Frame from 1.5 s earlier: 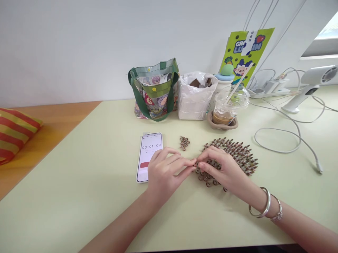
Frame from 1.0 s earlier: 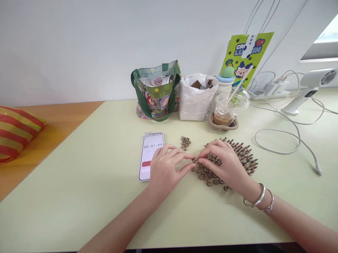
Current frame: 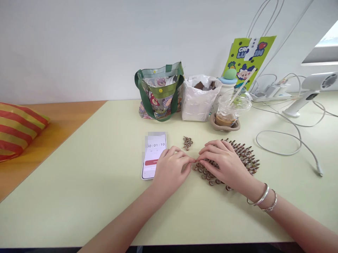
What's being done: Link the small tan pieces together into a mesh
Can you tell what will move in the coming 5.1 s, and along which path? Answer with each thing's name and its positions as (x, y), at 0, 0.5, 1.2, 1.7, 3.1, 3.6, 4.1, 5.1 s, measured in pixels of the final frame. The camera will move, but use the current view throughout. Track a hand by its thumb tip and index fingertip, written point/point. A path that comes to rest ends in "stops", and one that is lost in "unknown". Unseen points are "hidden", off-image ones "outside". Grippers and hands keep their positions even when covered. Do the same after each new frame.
small tan piece: hidden hidden (199, 152) (196, 159) (197, 158) (197, 160) (197, 158) (198, 161)
right hand: (202, 161)/(199, 162) (198, 145)/(195, 144) (203, 154)/(201, 152) (205, 164)/(201, 160) (203, 162)/(200, 157) (202, 163)/(200, 159) (205, 160)/(202, 157) (201, 163)/(201, 162)

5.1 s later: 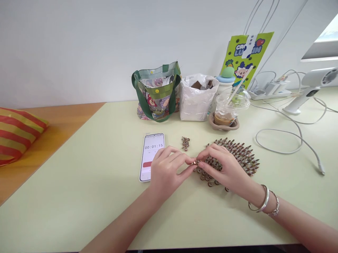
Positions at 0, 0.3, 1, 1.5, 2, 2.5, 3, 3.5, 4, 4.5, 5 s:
small tan piece: hidden hidden hidden hidden hidden hidden hidden (187, 139) (191, 143) (198, 165) (195, 160)
left hand: (194, 162)/(192, 163) (196, 164)/(193, 164) (197, 167)/(193, 168) (197, 168)/(192, 171) (195, 162)/(192, 160) (188, 165)/(192, 158) (189, 166)/(196, 161) (186, 166)/(195, 163) (186, 161)/(191, 158) (195, 164)/(200, 166) (193, 162)/(192, 161)
right hand: (200, 164)/(199, 163) (200, 164)/(199, 166) (199, 167)/(202, 171) (200, 168)/(204, 173) (202, 161)/(202, 162) (199, 158)/(200, 159) (201, 156)/(200, 158) (192, 140)/(189, 139) (194, 144)/(193, 143) (201, 167)/(199, 165) (206, 157)/(199, 162)

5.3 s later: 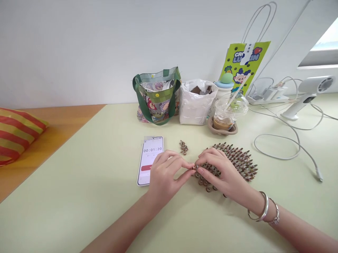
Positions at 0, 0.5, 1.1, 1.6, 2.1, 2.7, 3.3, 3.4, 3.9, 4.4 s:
right hand: (198, 169)/(196, 170) (199, 170)/(196, 166) (200, 167)/(197, 166) (202, 164)/(200, 161) (199, 169)/(197, 172) (199, 169)/(198, 171) (202, 165)/(200, 164) (202, 164)/(200, 164) (201, 159)/(201, 160) (200, 158)/(198, 158)

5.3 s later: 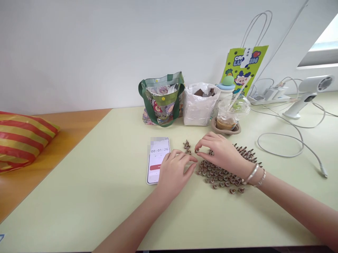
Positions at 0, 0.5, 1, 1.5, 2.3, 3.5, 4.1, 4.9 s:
small tan piece: (197, 150) (202, 163) (202, 165) (203, 165) (202, 164) (204, 168) stops
left hand: (194, 165)/(196, 164) (200, 165)/(198, 164) (201, 167)/(197, 166) (201, 166)/(198, 167) (202, 165)/(196, 165) (204, 169)/(198, 170) (204, 170)/(200, 171) (204, 168)/(200, 169)
right hand: (199, 153)/(198, 151) (208, 166)/(203, 161) (206, 168)/(204, 166) (209, 168)/(205, 165) (209, 165)/(209, 162) (207, 168)/(206, 169) (206, 170)/(206, 171) (206, 169)/(205, 167)

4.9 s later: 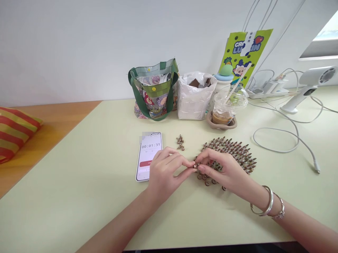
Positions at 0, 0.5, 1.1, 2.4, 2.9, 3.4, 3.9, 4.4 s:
small tan piece: hidden hidden hidden hidden (181, 143) (187, 155) (190, 158) (192, 159)
left hand: (195, 166)/(191, 167) (198, 173)/(192, 172) (198, 175)/(191, 176) (190, 163)/(190, 165) (180, 154)/(183, 155) (183, 156)/(185, 152) (187, 160)/(186, 160) (187, 159)/(187, 159)
right hand: (198, 167)/(196, 165) (198, 171)/(199, 174) (198, 175)/(202, 178) (201, 150)/(201, 151) (186, 147)/(185, 146) (194, 154)/(193, 155) (197, 159)/(195, 159) (194, 162)/(194, 162)

